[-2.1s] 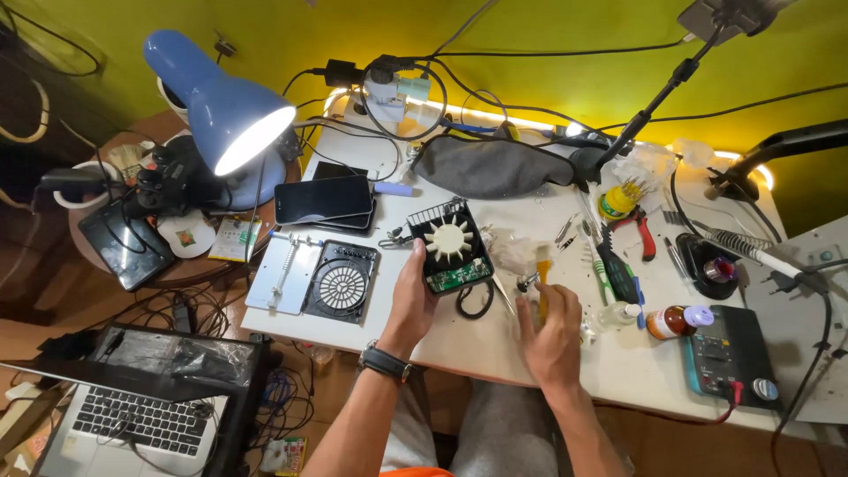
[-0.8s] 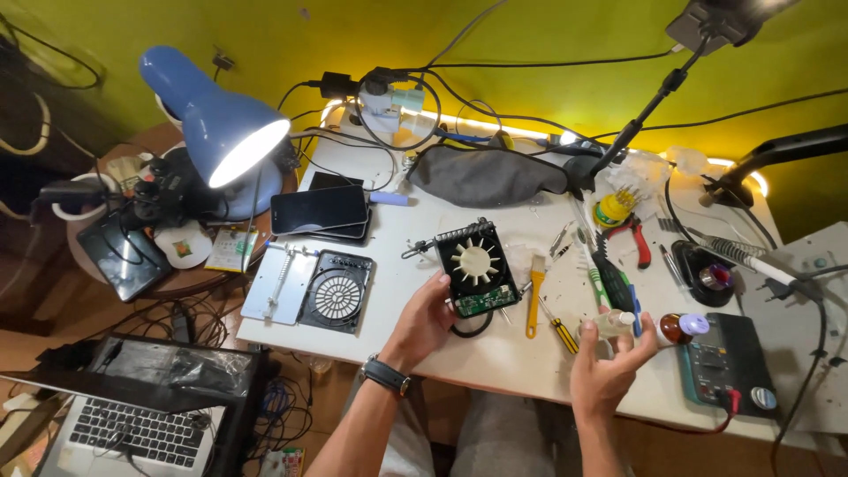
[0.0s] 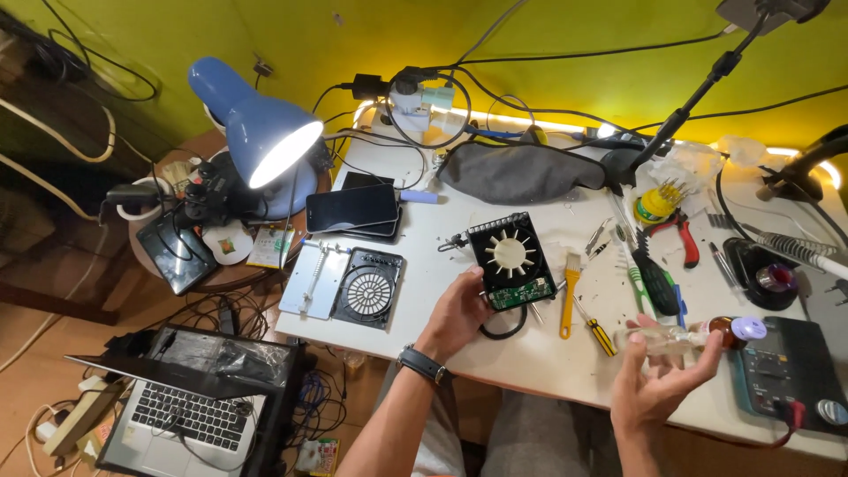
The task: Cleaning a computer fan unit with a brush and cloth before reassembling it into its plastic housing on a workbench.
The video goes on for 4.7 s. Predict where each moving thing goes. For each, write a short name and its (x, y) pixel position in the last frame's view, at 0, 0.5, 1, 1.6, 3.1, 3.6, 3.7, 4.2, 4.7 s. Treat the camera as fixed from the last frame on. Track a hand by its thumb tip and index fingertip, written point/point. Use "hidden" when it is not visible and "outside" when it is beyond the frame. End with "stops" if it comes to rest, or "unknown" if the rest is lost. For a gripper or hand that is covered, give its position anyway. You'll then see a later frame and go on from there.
clear glass spray bottle: (656, 343) (555, 362) (547, 366) (546, 358) (525, 329) (521, 327) (527, 325) (555, 316) (646, 316)
left hand: (483, 269)/(499, 261) (487, 276)/(480, 278) (483, 276)/(493, 269) (482, 273)/(481, 278) (485, 277)/(496, 264) (487, 278)/(499, 266) (486, 278)/(497, 266) (484, 273)/(497, 261) (476, 265)/(487, 269)
right hand: (642, 340)/(713, 332) (560, 347)/(571, 315) (561, 341)/(549, 312) (555, 342)/(557, 315) (514, 327)/(520, 300) (510, 326)/(514, 299) (516, 320)/(521, 295) (542, 311)/(549, 289) (620, 306)/(665, 290)

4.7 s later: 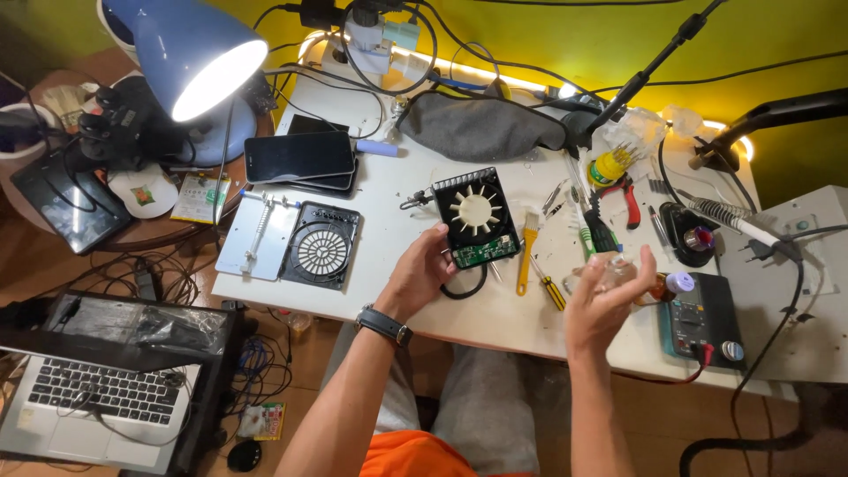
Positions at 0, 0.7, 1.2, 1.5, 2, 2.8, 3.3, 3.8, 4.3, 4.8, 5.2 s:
green and white toothbrush: (586, 238) (586, 238) (586, 238) (586, 238) (582, 214) (594, 246) (529, 284) (512, 285) (504, 285) (515, 282) (509, 291)
left hand: (449, 223)/(459, 228) (442, 227)/(455, 231) (440, 220)/(462, 225) (438, 224)/(461, 225) (443, 224)/(464, 220) (446, 233)/(439, 239) (448, 226)/(442, 236) (444, 224)/(462, 218) (442, 223)/(455, 226) (443, 223)/(462, 220) (446, 225)/(455, 225)
right hand: (588, 265)/(630, 249) (627, 276)/(680, 275) (673, 246)/(672, 238) (612, 241)/(619, 255) (601, 241)/(607, 235) (586, 263)/(585, 255) (535, 300)/(536, 286) (514, 301)/(513, 275) (508, 303)/(505, 276) (519, 299)/(514, 274) (513, 308)/(508, 284)

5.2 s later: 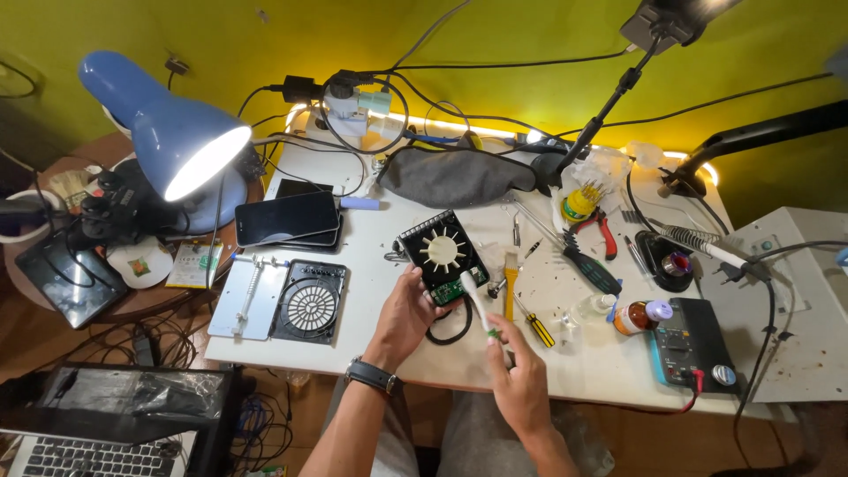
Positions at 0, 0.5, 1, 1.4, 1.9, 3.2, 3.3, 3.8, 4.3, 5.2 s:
green and white toothbrush: (489, 326) (502, 321) (471, 336) (485, 324) (476, 331) (497, 322) (475, 332) (484, 323) (488, 311) (468, 314)
left hand: (423, 267)/(432, 266) (426, 269)/(433, 262) (425, 267)/(432, 261) (426, 268)/(439, 252) (424, 269)/(423, 275) (426, 269)/(438, 259) (423, 269)/(427, 259) (423, 266)/(443, 263) (435, 277)/(434, 269) (424, 282)/(415, 269)
right hand: (493, 342)/(487, 319) (506, 336)/(501, 312) (477, 351)/(469, 327) (489, 341)/(484, 320) (479, 346)/(473, 323) (500, 339)/(498, 315) (478, 346)/(474, 322) (487, 340)/(483, 316) (479, 330)/(488, 293) (459, 328)/(474, 292)

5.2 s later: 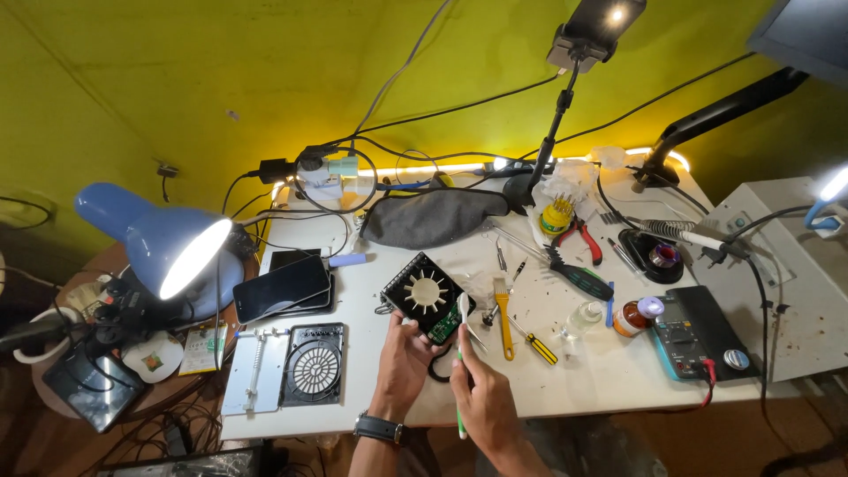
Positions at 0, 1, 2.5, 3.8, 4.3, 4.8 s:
green and white toothbrush: (461, 350) (442, 367) (441, 369) (439, 379) (465, 350) (443, 360)
left hand: (416, 326)/(406, 315) (412, 318)/(398, 318) (412, 320)/(402, 320) (407, 316)/(400, 314) (409, 311)/(424, 303) (409, 316)/(411, 297)
right hand: (456, 365)/(463, 327) (440, 390)/(438, 351) (442, 399)/(435, 359) (443, 400)/(434, 355) (471, 365)/(462, 336) (458, 383)/(440, 346)

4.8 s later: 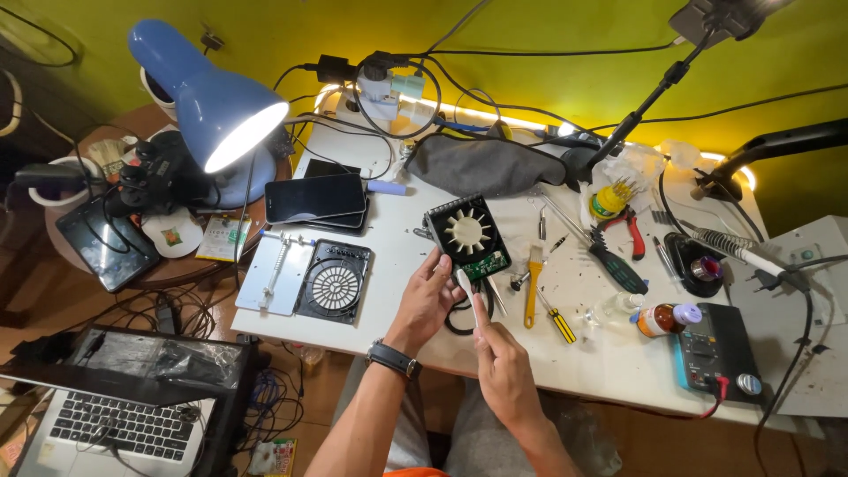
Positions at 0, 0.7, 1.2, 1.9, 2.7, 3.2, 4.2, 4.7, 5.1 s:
black fan unit with white blades and green circuit board: (468, 238) (470, 239) (467, 237) (470, 240) (465, 238) (469, 240) (469, 243) (475, 247) (492, 270)
green and white toothbrush: (474, 311) (491, 307) (479, 308) (537, 299) (484, 308) (484, 307) (510, 308) (522, 318) (511, 326)
left hand: (450, 259)/(451, 241) (449, 259)/(453, 244) (447, 260)/(438, 243) (452, 262)/(456, 237) (443, 261)/(436, 245) (449, 261)/(449, 236) (446, 263)/(440, 242) (445, 258)/(458, 237) (460, 275)/(464, 278)
right hand: (483, 337)/(476, 297) (492, 327)/(486, 290) (483, 331)/(474, 295) (526, 322)/(530, 287) (485, 330)/(478, 295) (487, 329)/(481, 293) (509, 327)/(509, 306) (517, 319)/(522, 308) (539, 304)/(541, 289)

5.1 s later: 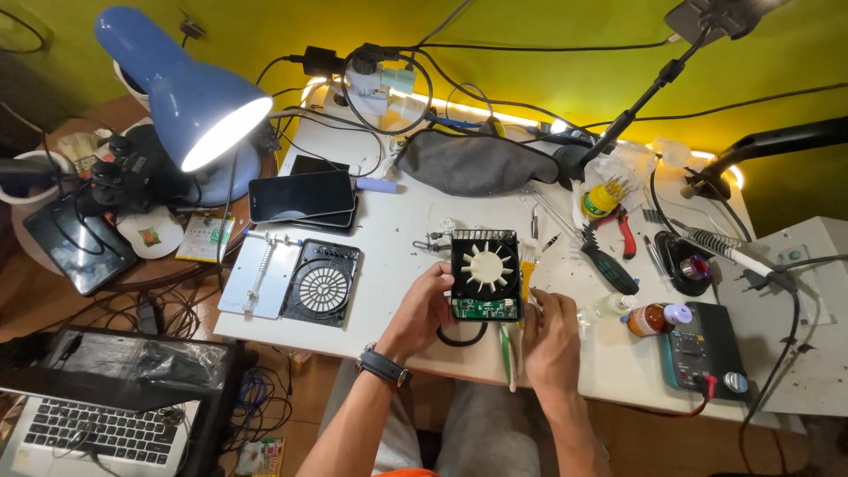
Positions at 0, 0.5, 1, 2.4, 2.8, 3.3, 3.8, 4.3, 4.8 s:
black fan unit with white blades and green circuit board: (485, 273) (446, 253) (461, 258) (481, 271) (483, 271) (483, 271) (482, 269) (465, 256) (462, 254)
metal tweezers: (490, 298) (490, 298) hidden (558, 240) (538, 237) (534, 237) (582, 238) (635, 261) (686, 285)
left hand: (452, 278)/(456, 281) (413, 261)/(427, 250) (429, 262)/(438, 262) (449, 281)/(459, 268) (451, 281)/(461, 269) (453, 280)/(464, 267) (447, 277)/(459, 267) (434, 263)/(449, 257) (429, 264)/(443, 248)
right hand: (532, 307)/(534, 291) (534, 297)/(532, 282) (493, 283)/(482, 271) (548, 244)/(547, 231) (532, 240)/(529, 225) (525, 239)/(520, 224) (575, 238)/(570, 231) (645, 261)/(639, 254) (698, 278)/(702, 282)

